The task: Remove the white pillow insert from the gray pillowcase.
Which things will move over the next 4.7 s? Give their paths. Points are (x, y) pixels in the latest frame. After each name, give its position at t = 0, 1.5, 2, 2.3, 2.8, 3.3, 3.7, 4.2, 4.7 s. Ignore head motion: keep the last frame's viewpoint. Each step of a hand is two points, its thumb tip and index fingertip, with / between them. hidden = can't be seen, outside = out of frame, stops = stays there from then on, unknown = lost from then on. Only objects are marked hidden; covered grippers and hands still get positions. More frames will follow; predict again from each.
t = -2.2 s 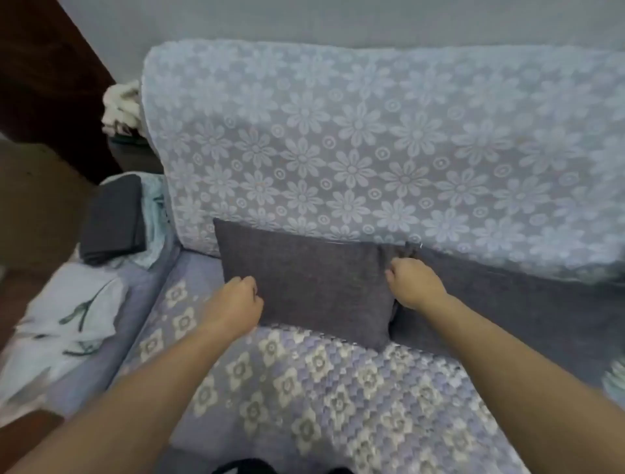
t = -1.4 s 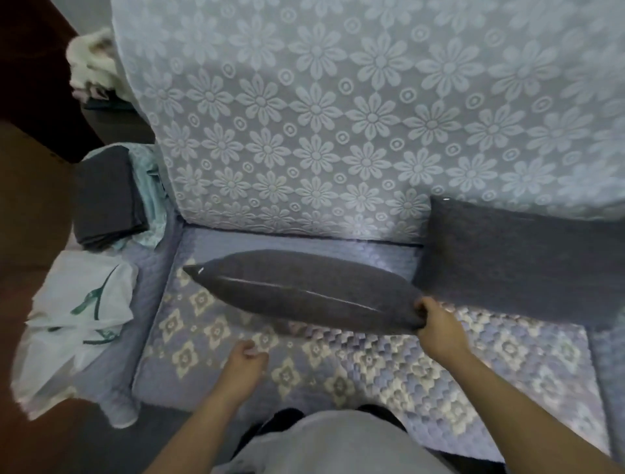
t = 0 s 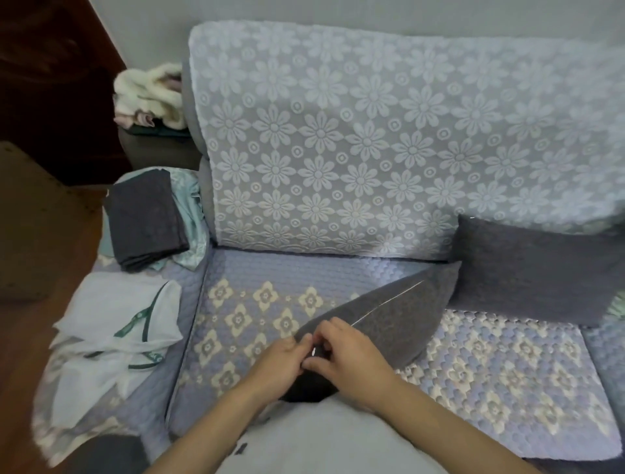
gray zippered pillowcase: (386, 323) (375, 333) (374, 336) (352, 355) (328, 368) (333, 328) (338, 326) (344, 327) (346, 327)
white pillow insert with red piping: hidden hidden hidden hidden (329, 347) (293, 355) (297, 356) (303, 358) (365, 349)
left hand: (312, 332)/(309, 368) (292, 384)/(289, 401) (291, 376)/(285, 398) (282, 384)/(264, 400) (277, 351)/(286, 336) (338, 384)/(348, 358) (342, 374)/(347, 364) (351, 372)/(354, 356) (352, 370)/(356, 356)
right hand: (304, 360)/(316, 346) (306, 376)/(309, 378) (315, 370)/(299, 363) (374, 332)/(362, 328) (391, 348)/(381, 344) (393, 347)/(387, 345) (383, 344)/(380, 339) (392, 352)/(386, 346) (481, 346)/(482, 338)

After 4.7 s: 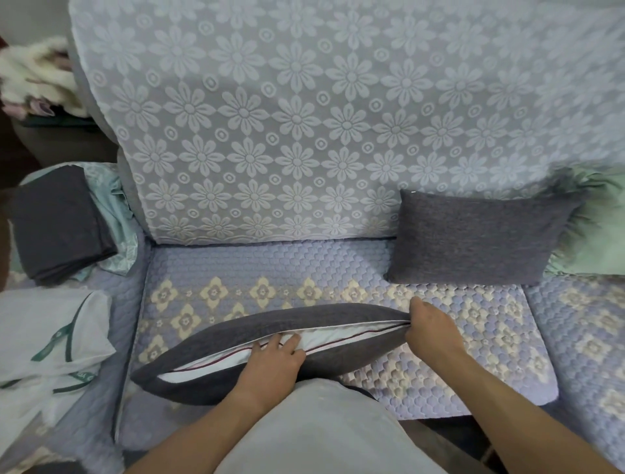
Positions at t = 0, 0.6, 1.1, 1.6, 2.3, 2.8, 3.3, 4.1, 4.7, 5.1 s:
gray zippered pillowcase: (278, 323) (283, 327) (223, 347) (219, 325) (232, 325) (186, 394) (260, 385) (240, 344) (249, 344) (249, 407)
white pillow insert with red piping: (303, 342) (308, 353) (304, 358) (225, 355) (285, 355) (224, 353) (304, 356) (323, 378) (336, 386) (314, 364)
left hand: (289, 366)/(295, 350) (283, 375)/(290, 356) (277, 366)/(273, 317) (334, 358)/(334, 321) (261, 366)/(263, 362) (311, 327)/(301, 334) (185, 349)/(188, 348) (177, 377)/(185, 371) (191, 386)/(199, 379) (169, 379)/(180, 370)
right hand: (417, 324)/(417, 317) (399, 352)/(394, 326) (391, 348)/(392, 332) (339, 344)/(334, 332) (355, 352)/(368, 344) (311, 343)/(306, 294) (403, 355)/(396, 347) (221, 387)/(212, 359) (239, 388)/(236, 377) (296, 358)/(280, 350)

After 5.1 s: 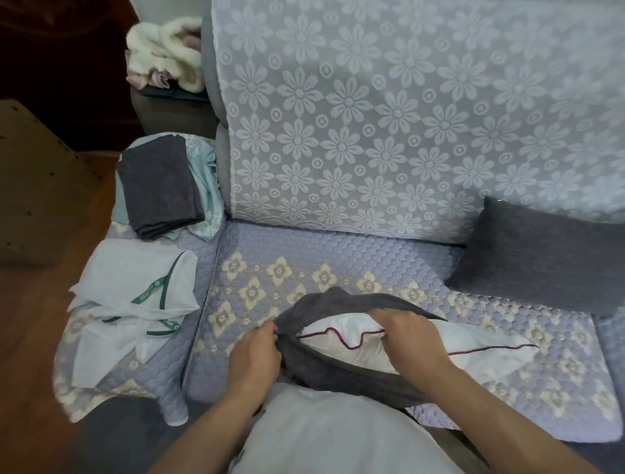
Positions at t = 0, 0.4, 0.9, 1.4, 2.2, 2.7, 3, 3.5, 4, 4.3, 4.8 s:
gray zippered pillowcase: (337, 376) (317, 355) (338, 299) (343, 301) (339, 372) (375, 372) (331, 346) (297, 341) (319, 354) (335, 392) (339, 294)
white pillow insert with red piping: (410, 347) (393, 346) (405, 350) (400, 354) (406, 317) (448, 310) (505, 290) (540, 249) (396, 218) (300, 251) (300, 251)
left hand: (267, 337)/(274, 332) (273, 296)/(276, 296) (320, 324)/(313, 295) (297, 322)/(306, 308) (332, 346)/(343, 324) (350, 346)/(358, 338) (286, 347)/(288, 343) (203, 350)/(200, 347) (254, 357)/(275, 361) (308, 343)/(322, 350) (328, 188)/(351, 190)
right hand: (391, 338)/(376, 329) (418, 327)/(398, 330) (401, 342)/(397, 354) (412, 350)/(416, 363) (467, 312)/(468, 260) (429, 318)/(422, 318) (551, 236)/(568, 228) (610, 153)/outside (503, 163)/(513, 154) (469, 236)/(473, 230) (418, 359)/(415, 365)

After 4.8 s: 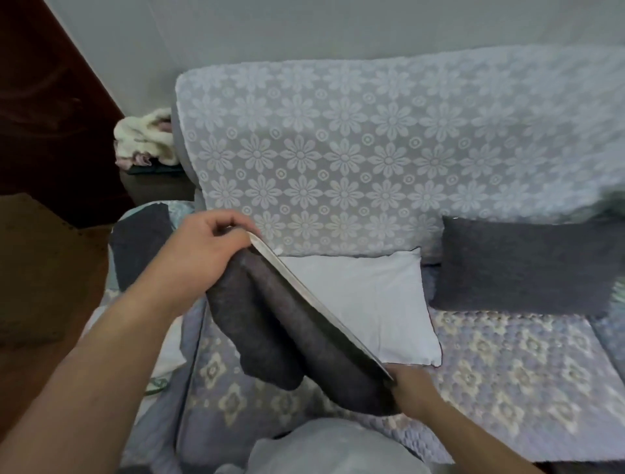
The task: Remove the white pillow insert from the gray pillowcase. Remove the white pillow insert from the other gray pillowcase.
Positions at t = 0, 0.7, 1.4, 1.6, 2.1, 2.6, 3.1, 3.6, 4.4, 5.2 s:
gray zippered pillowcase: (288, 327) (342, 305) (351, 362) (413, 384) outside outside outside outside outside outside
gray zippered pillowcase: (522, 266) (522, 266) (522, 266) (522, 266) (522, 266) (522, 266) (522, 266) (522, 266) (522, 266) (606, 307)
left hand: (247, 236)/(261, 236) (314, 260)/(319, 254) (356, 297)/(368, 291) (432, 311)/(453, 316) outside outside (493, 332)/(518, 335) outside outside (555, 306)/(510, 291)
right hand: (390, 384)/(387, 391) (372, 263)/(377, 277) (382, 291)/(371, 285) (455, 316)/(442, 312) outside outside outside outside outside outside

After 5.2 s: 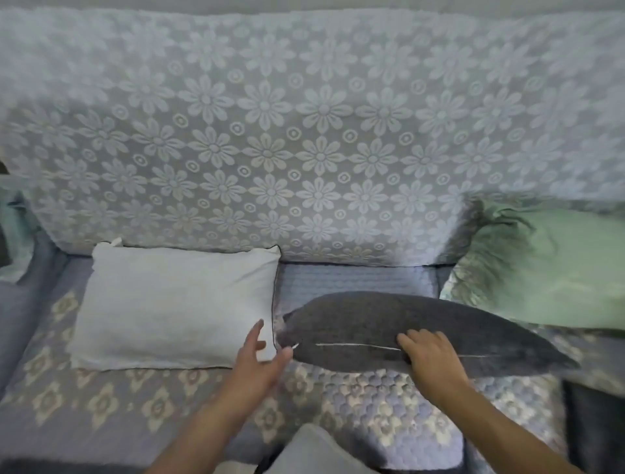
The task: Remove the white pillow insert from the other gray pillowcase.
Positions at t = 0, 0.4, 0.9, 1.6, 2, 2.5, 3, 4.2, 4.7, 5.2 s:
gray zippered pillowcase: (410, 334) (448, 432) outside outside outside outside outside outside outside outside
left hand: (291, 347)/(270, 321) (354, 388)/(363, 395) outside outside outside outside outside outside outside outside
right hand: (417, 379)/(408, 359) (463, 450)/(471, 448) outside outside outside outside outside outside outside outside

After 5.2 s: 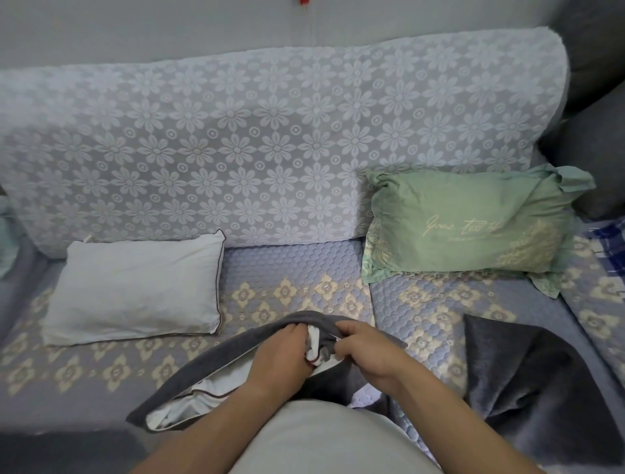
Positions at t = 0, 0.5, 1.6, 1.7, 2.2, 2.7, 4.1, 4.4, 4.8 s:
gray zippered pillowcase: (254, 337) (263, 325) (300, 311) (310, 305) (344, 354) (322, 309) (360, 370) (371, 381) (378, 361)
white pillow insert with red piping: (234, 381) (308, 365) (328, 349) (334, 348) (221, 336) (216, 369) (260, 360) (263, 361) (271, 349)
left hand: (326, 345)/(314, 341) (293, 342)/(298, 343) (301, 343)/(302, 344) (303, 340)/(298, 341) (300, 318)/(298, 294) (321, 339)/(293, 344) (283, 402)/(281, 375) (322, 398)/(328, 381) (361, 366)/(368, 360)
right hand: (338, 361)/(323, 349) (388, 332)/(383, 328) (401, 306)/(398, 305) (419, 308)/(416, 309) (342, 322)/(342, 317) (338, 320)/(338, 313) (362, 369)/(366, 360) (437, 389)/(442, 406) (379, 366)/(392, 361)

